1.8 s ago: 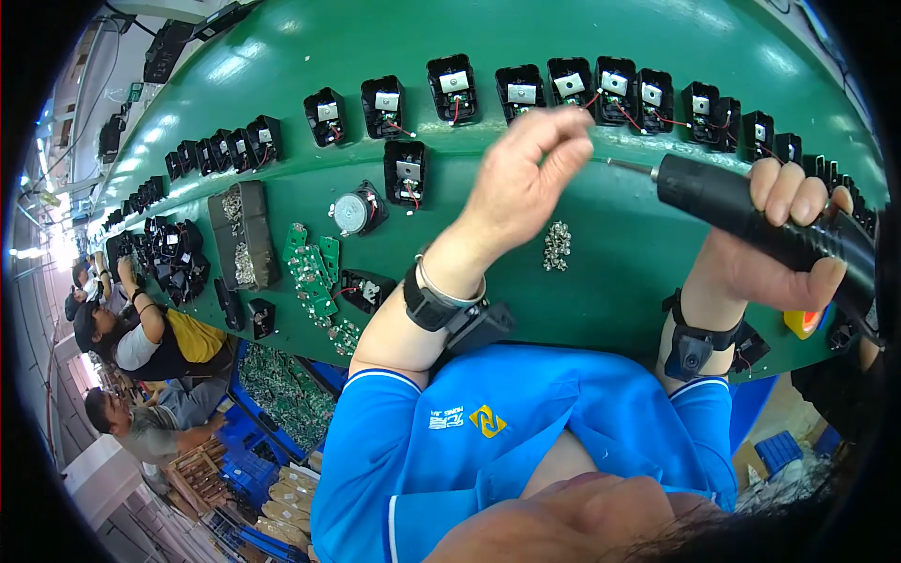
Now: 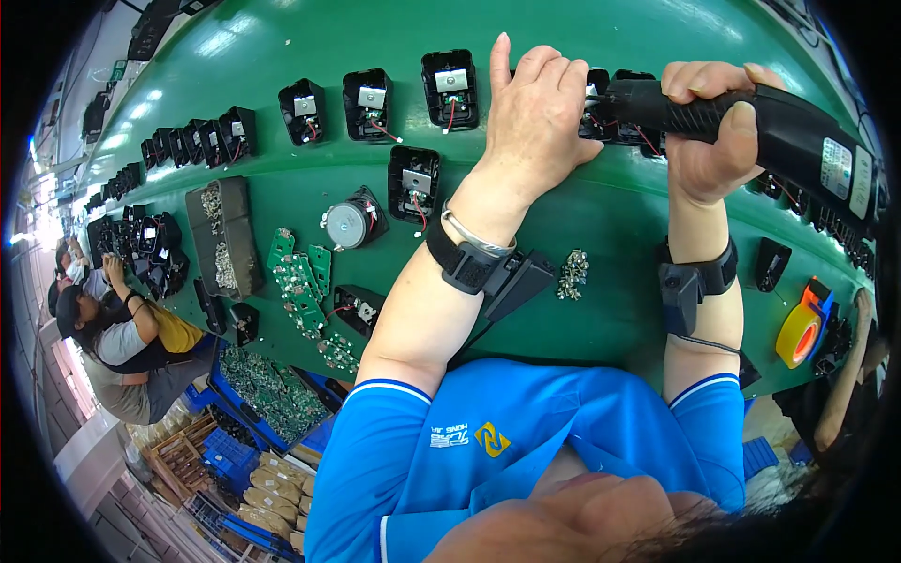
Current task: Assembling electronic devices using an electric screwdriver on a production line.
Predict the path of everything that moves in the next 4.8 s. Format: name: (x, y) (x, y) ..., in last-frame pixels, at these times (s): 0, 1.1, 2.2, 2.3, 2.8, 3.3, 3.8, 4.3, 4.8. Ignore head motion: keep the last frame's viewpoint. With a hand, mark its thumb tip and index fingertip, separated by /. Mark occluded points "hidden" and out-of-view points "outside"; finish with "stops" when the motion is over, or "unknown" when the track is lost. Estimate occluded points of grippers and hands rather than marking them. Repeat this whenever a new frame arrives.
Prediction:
black electric screwdriver: (739, 124) (784, 347) (796, 356) (793, 358) (817, 262) (773, 137) (755, 120) (739, 111) (718, 97)
small silver screw: hidden hidden (653, 275) (646, 271) (680, 174) hidden hidden hidden hidden
left hand: (591, 136)/(586, 73) (587, 301)/(592, 295) (640, 274)/(671, 247) (640, 273)/(676, 246) (625, 184)/(641, 85) unknown
right hand: (748, 116)/(755, 64) (810, 372)/(834, 301) (832, 414)/(869, 318) (826, 427)/(871, 325) unknown

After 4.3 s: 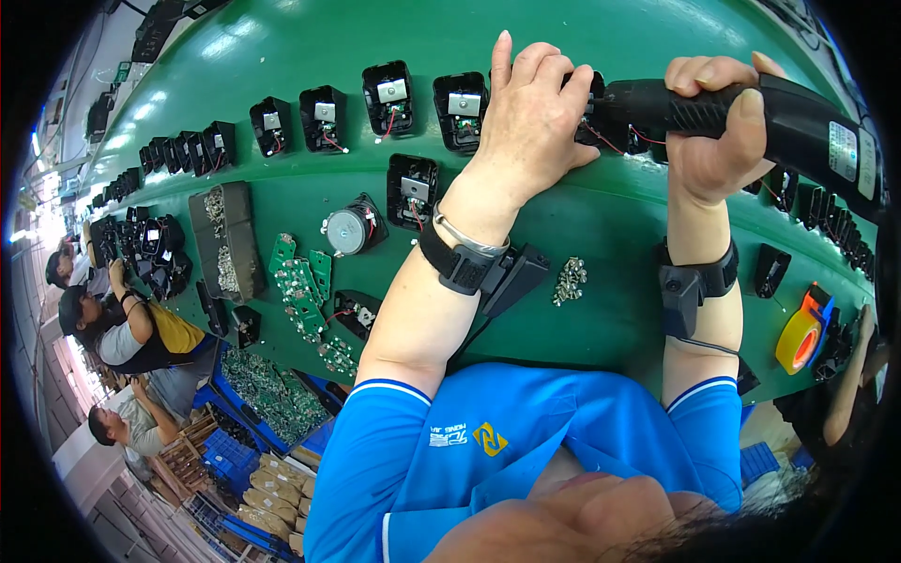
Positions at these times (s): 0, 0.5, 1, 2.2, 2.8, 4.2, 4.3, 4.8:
black electric screwdriver: (739, 118) (716, 105) (735, 94) (777, 323) (784, 336) (805, 311) (813, 275) (757, 121)
small silver screw: hidden hidden hidden hidden (616, 260) (653, 231) (664, 181) hidden
left hand: (585, 143)/(591, 78) (568, 137)/(572, 76) (569, 144)/(567, 41) (586, 257)/(599, 243) (603, 258)/(616, 252) (628, 200)/(612, 168) (602, 155)/(588, 78) (583, 138)/(578, 71)
right hand: (754, 110)/(757, 52) (672, 100)/(690, 34) (691, 52)/(731, 5) (823, 354)/(831, 277) (832, 384)/(849, 302) unknown

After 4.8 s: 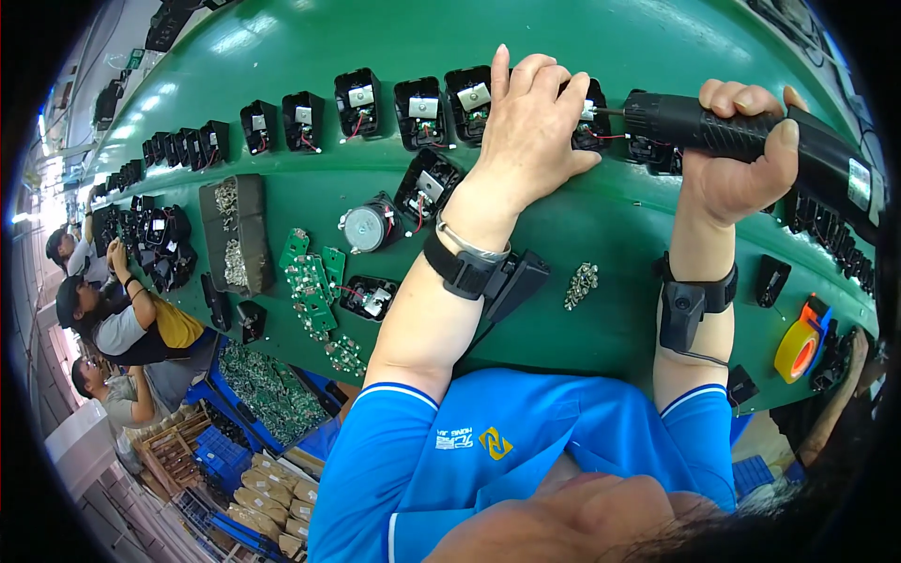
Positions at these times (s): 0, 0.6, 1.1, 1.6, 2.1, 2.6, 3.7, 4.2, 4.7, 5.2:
black electric screwdriver: (753, 139) (727, 114) (702, 99) (707, 77) (777, 309) (778, 334) (779, 340) (789, 352) (779, 375) (777, 406)
right hand: (796, 141)/(784, 86) (753, 102)/(749, 59) (715, 84)/(714, 38) (645, 59)/(677, 6) (806, 331)/(824, 271) (806, 363)/(827, 298) (803, 352)/(816, 290) (835, 396)/(863, 324) (812, 440)/(858, 354) (785, 480)/(851, 395)

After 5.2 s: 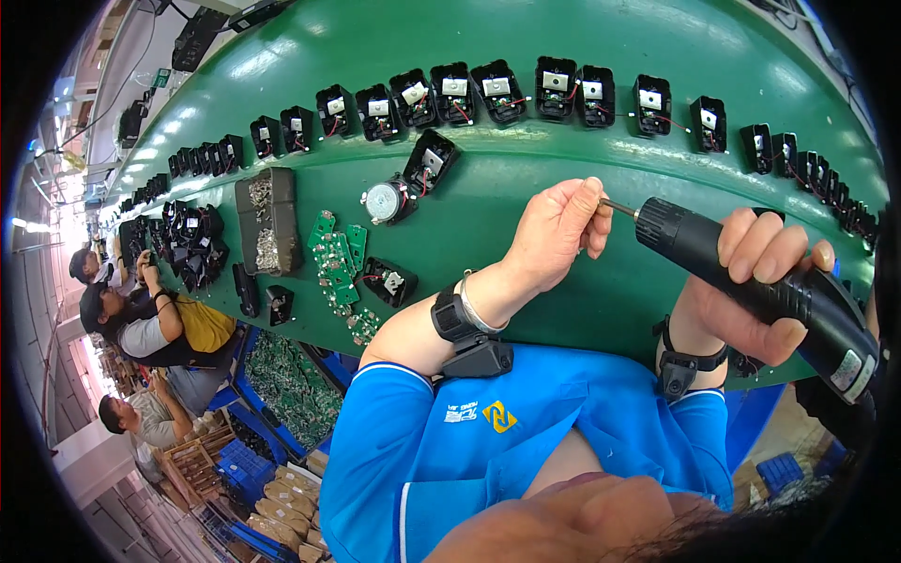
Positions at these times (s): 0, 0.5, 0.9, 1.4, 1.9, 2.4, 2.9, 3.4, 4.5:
black electric screwdriver: (753, 276) (756, 228) (726, 113) (674, 54) (651, 46) (631, 39) (602, 25) (658, 64) (774, 224)
small silver screw: (601, 200) (607, 195) (564, 93) hidden hidden hidden hidden hidden hidden
left hand: (593, 182)/(604, 211) (601, 185)/(608, 195) (540, 133)/(542, 58) (544, 110)/(544, 51) (546, 107)/(541, 52) (544, 106)/(538, 53) (539, 103)/(537, 56) (539, 97)/(547, 45) (596, 192)/(601, 175)
right hand: (793, 358)/(829, 245) (818, 281)/(819, 174) (788, 138)/(774, 64) (702, 38)/outside (667, 27)/outside (629, 31)/outside (549, 46)/outside (704, 62)/(670, 8) (816, 252)/(813, 179)

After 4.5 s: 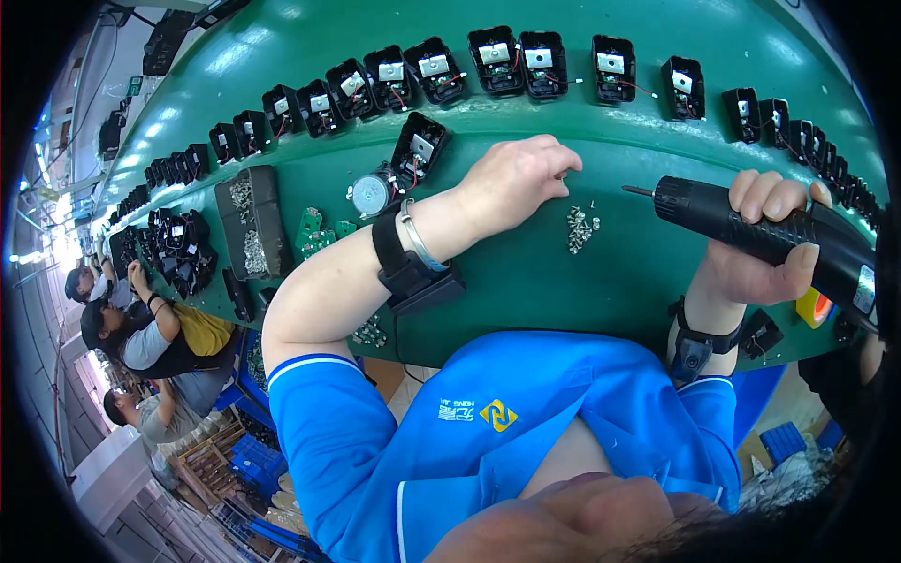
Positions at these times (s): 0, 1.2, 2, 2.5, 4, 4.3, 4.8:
black electric screwdriver: (764, 232) (781, 222) (782, 256) (740, 99) (600, 31) (590, 12) (767, 201)
small silver screw: hidden (581, 176) (600, 191) (557, 72) hidden hidden hidden
left hand: (568, 187)/(573, 168) (571, 185)/(577, 173) (588, 179)/(610, 191) (537, 108)/(528, 29) (512, 99)/(513, 41) (507, 95)/(505, 41) (574, 186)/(579, 180)
right hand: (812, 270)/(815, 181) (857, 284)/(854, 171) (845, 368)/(874, 229) (821, 147)/(808, 56) (581, 27)/outside (557, 11)/outside (805, 216)/(801, 150)

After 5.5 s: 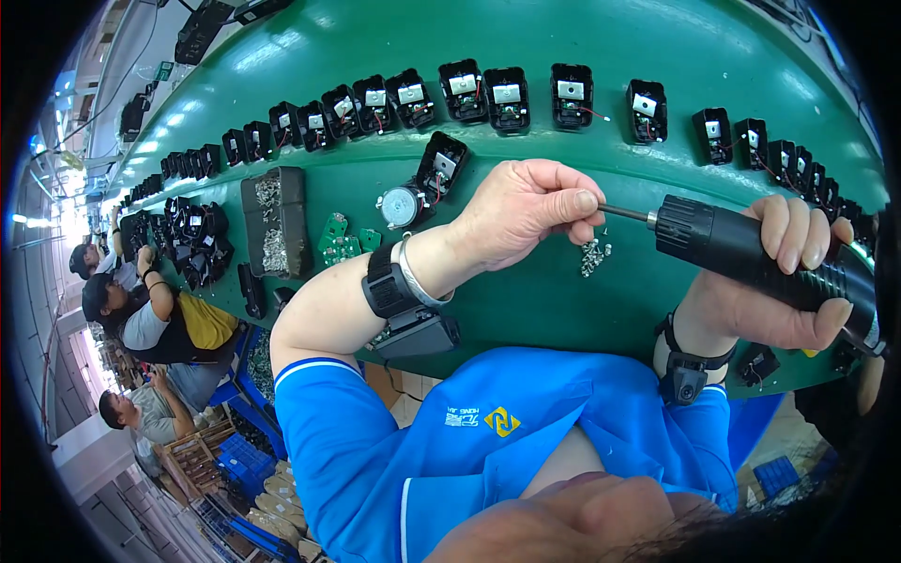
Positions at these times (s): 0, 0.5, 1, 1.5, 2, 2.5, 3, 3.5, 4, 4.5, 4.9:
black electric screwdriver: (763, 258) (762, 268) (752, 231) (753, 236) (768, 243) (770, 249) (783, 255) (792, 253) (797, 251) stops
black casing with metal bracket: (442, 165) (442, 165) (442, 165) (442, 165) (442, 165) (442, 165) (442, 165) (442, 165) (442, 165) (480, 177) (360, 197)
small silver screw: (598, 207) (605, 213) (604, 203) (612, 202) (613, 201) (621, 219) (634, 222) (648, 220) (660, 218) stops
left hand: (588, 197)/(597, 200) (598, 198)/(607, 213) (597, 193)/(597, 215) (611, 189)/(609, 217) (605, 204)/(623, 196) (615, 215)/(623, 222) (625, 223)/(633, 221) (519, 116)/(498, 51) (501, 163)/(508, 77) (475, 197)/(478, 113) (375, 214)/(365, 147)
right hand: (839, 333)/(846, 226) (836, 361)/(851, 240) (842, 309)/(841, 178) (830, 323)/(838, 189) (841, 331)/(850, 205) (839, 330)/(848, 211) (849, 321)/(852, 210) unknown

